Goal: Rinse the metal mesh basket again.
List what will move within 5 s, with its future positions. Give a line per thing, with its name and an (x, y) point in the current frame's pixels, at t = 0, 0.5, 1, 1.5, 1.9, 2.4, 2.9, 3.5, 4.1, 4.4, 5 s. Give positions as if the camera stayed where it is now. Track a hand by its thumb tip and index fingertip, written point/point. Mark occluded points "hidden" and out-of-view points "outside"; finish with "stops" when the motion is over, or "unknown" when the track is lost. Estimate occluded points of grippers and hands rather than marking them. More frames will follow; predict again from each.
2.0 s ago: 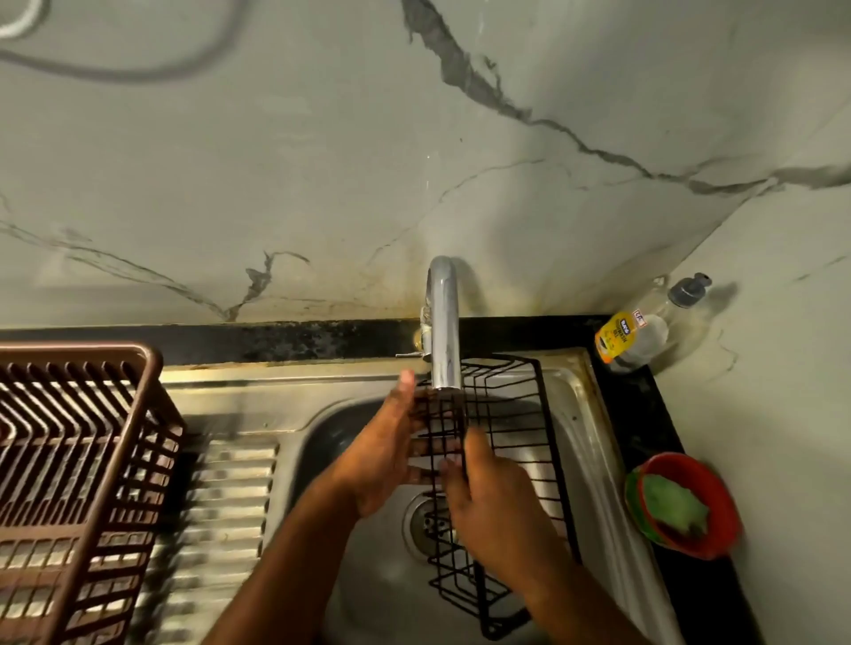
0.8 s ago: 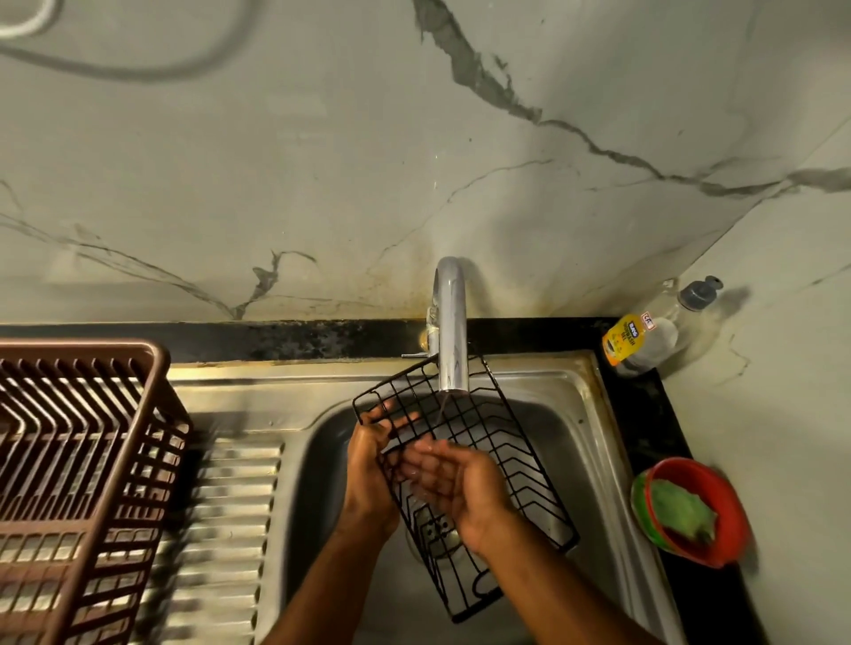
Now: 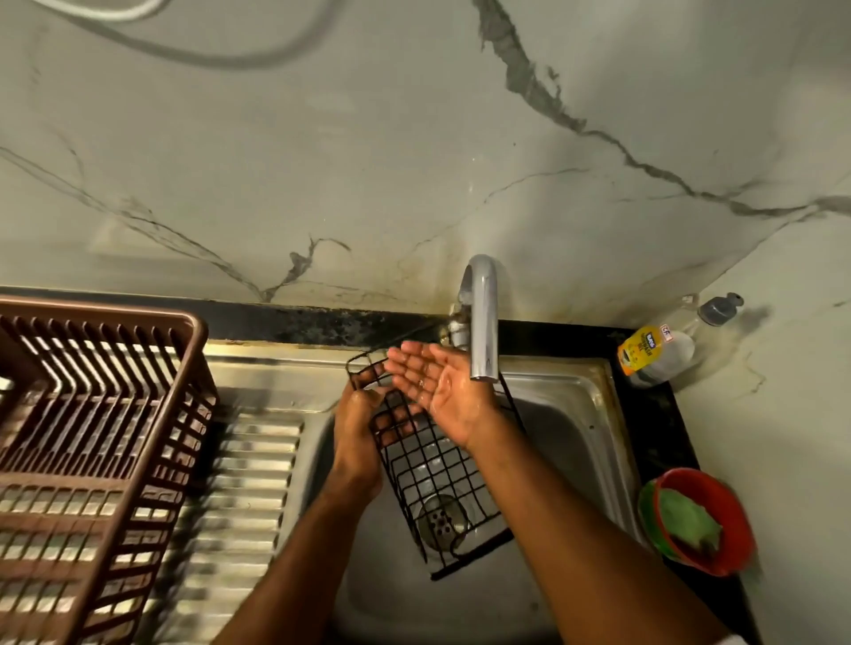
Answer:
black wire mesh basket: (439, 452) (463, 441) (461, 443) (462, 456) (480, 512) (495, 544) (488, 501) (482, 429) (500, 441) (505, 445) (515, 442)
left hand: (379, 382)/(392, 368) (411, 386)/(418, 362) (412, 380)/(415, 358) (382, 374)/(390, 379) (391, 392)/(411, 401) (411, 498)/(440, 529) (423, 447)/(424, 482) (415, 433)/(420, 437) (441, 471)/(451, 460) (452, 479)/(457, 461) (486, 488)/(484, 464)
right hand: (432, 350)/(403, 350) (445, 446)/(435, 459) (451, 458)/(436, 467) (430, 604)/(433, 507) outside/(442, 623) (582, 605)/(562, 579) (553, 554)/(531, 528) (550, 440)/(528, 422) (594, 448)/(558, 434) (612, 446)/(568, 438) (659, 450)/(587, 448)

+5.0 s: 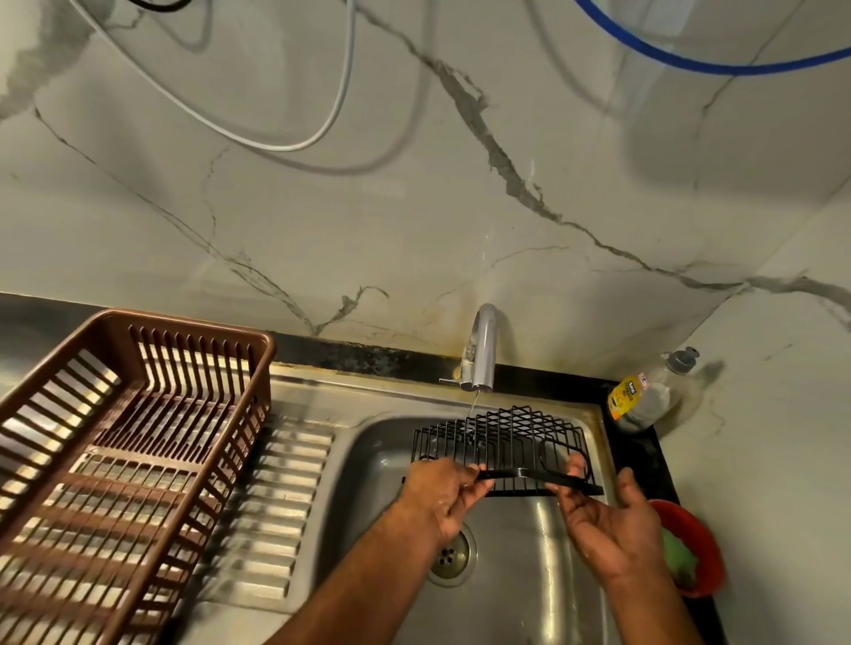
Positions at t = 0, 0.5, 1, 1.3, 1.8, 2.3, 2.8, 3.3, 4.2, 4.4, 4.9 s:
black wire mesh basket: (508, 452) (508, 457) (473, 452) (467, 449) (460, 451) (443, 471) (444, 489) (464, 500) (465, 483) (468, 487) (462, 480)
left hand: (482, 482)/(482, 466) (481, 490)/(481, 471) (437, 493)/(439, 474) (423, 496)/(429, 475) (407, 525)/(416, 502) (398, 542)/(412, 514) (423, 514)/(433, 513) (384, 460)/(438, 510) (456, 419)/(455, 445) (455, 419)/(462, 458) (425, 413)/(453, 456)
right hand: (626, 467)/(570, 466) (630, 466)/(569, 467) (575, 439)/(531, 444) (559, 432)/(519, 436) (535, 430)/(496, 436) (514, 433)/(478, 442) (504, 457)/(481, 471) (524, 534)/(506, 498) (489, 516)/(482, 498) (484, 484)/(475, 474) (478, 416)/(454, 439)

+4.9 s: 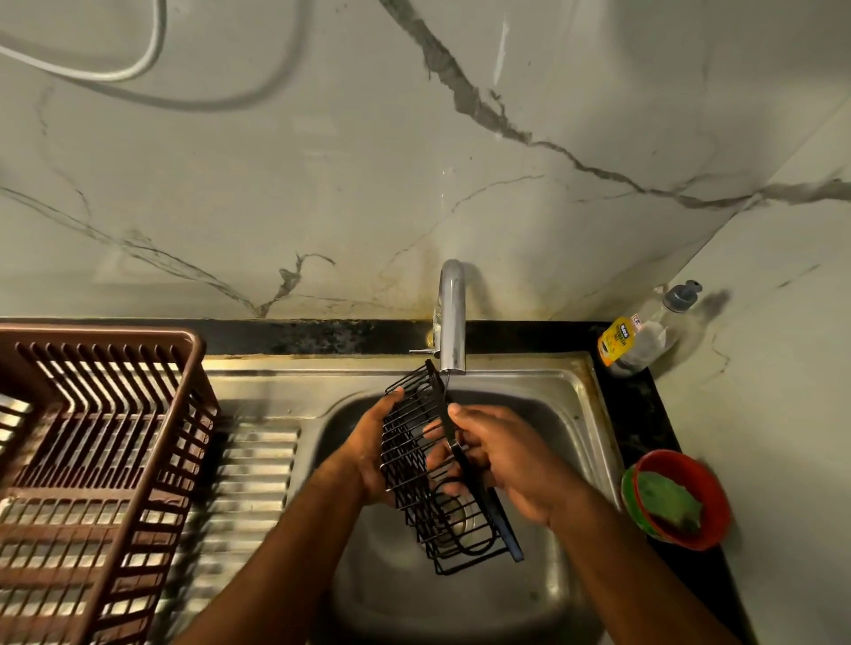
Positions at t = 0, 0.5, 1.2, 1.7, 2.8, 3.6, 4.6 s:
black wire mesh basket: (443, 472) (462, 464) (463, 456) (464, 449) (444, 430) (454, 434) (453, 434)
left hand: (396, 395)/(432, 441) (405, 387)/(448, 435) (395, 407)/(443, 437) (431, 358)/(449, 387) (435, 358)/(430, 391) (427, 369)/(441, 386) (419, 375)/(421, 392)
right hand: (452, 403)/(427, 432) (432, 369)/(434, 386) (477, 405)/(465, 397) (449, 388)/(444, 393) (449, 378)/(447, 375) (435, 382)/(429, 382) (453, 395)/(461, 402)

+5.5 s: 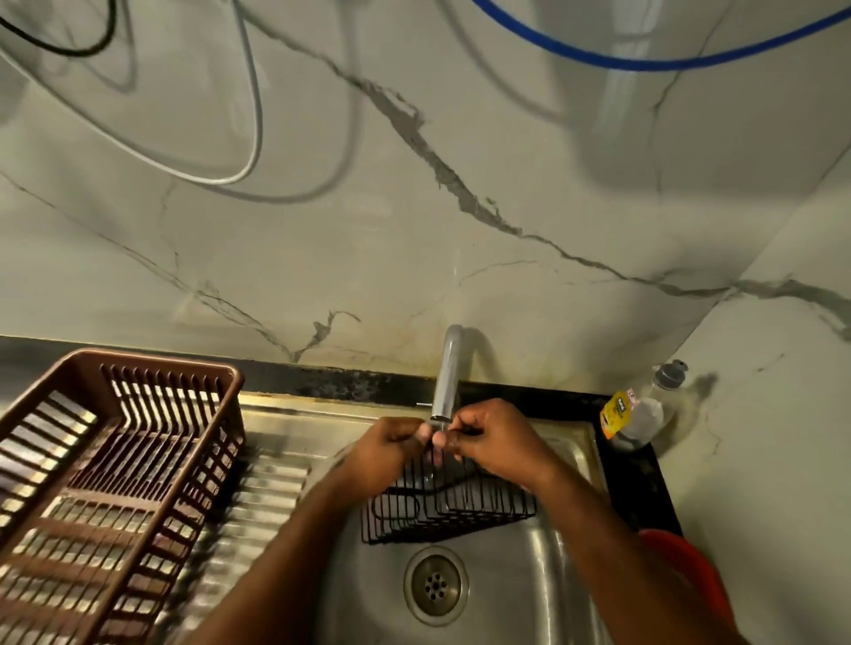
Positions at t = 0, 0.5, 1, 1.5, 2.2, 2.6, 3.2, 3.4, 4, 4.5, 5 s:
black wire mesh basket: (447, 495) (451, 488) (436, 488) (447, 497) (454, 474) (444, 493) (444, 562) (444, 516) (479, 493) (464, 481) (451, 509)
left hand: (427, 432)/(439, 453) (395, 418)/(412, 430) (390, 425)/(392, 437) (419, 425)/(427, 443) (385, 400)/(395, 418) (396, 453)/(404, 461) (387, 573)/(382, 568) (374, 517)/(382, 502) (399, 478)/(411, 464) (390, 472)/(400, 457) (378, 501)/(384, 501)
right hand: (432, 440)/(442, 448) (468, 418)/(481, 440) (455, 416)/(459, 431) (423, 434)/(425, 426) (473, 433)/(481, 453) (496, 505)/(493, 495) (516, 638)/(496, 614) (518, 615)/(502, 585) (432, 466)/(408, 467) (423, 489)/(399, 489) (453, 402)/(449, 391)

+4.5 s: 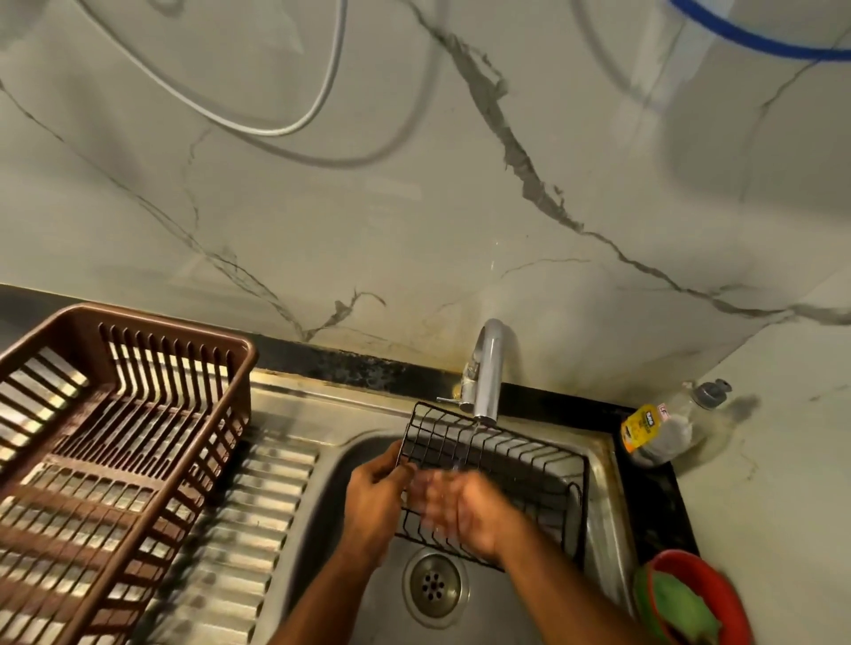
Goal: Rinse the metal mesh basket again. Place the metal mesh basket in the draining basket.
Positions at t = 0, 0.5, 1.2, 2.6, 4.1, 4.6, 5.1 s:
black wire mesh basket: (492, 485) (473, 513) (473, 506) (466, 565) outside outside (190, 534)
chrome faucet handle: (448, 400) (448, 400) (462, 394) hidden (468, 397) stops
left hand: (412, 469)/(424, 454) (395, 498)/(402, 498) (394, 492)/(398, 485) (377, 498)/(384, 498) (422, 595)/(433, 582) (327, 571)/(347, 557) (97, 471)/(152, 456)
right hand: (441, 488)/(416, 486) (484, 401)/(480, 389) (453, 391)/(458, 384) (537, 560)/(520, 561) outside/(555, 596) (468, 627)/(476, 573) (257, 519)/(311, 476)

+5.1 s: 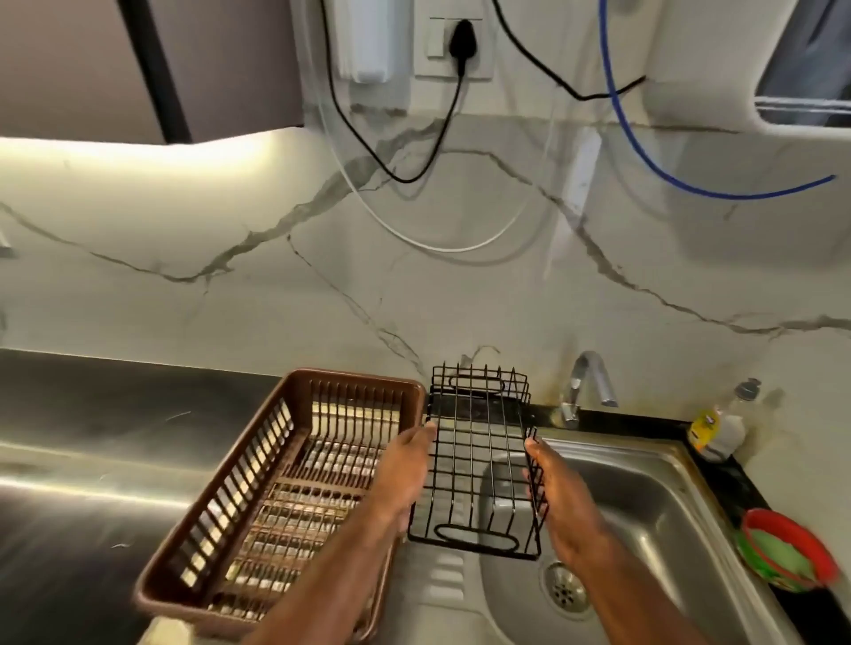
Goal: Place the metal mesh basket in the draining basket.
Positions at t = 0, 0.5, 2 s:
black wire mesh basket: (476, 461) (347, 439) (308, 505)
left hand: (433, 422)/(435, 426) (303, 412)/(315, 427) (287, 477)/(281, 476)
right hand: (527, 437)/(527, 432) (389, 408)/(397, 397) (351, 497)/(365, 483)

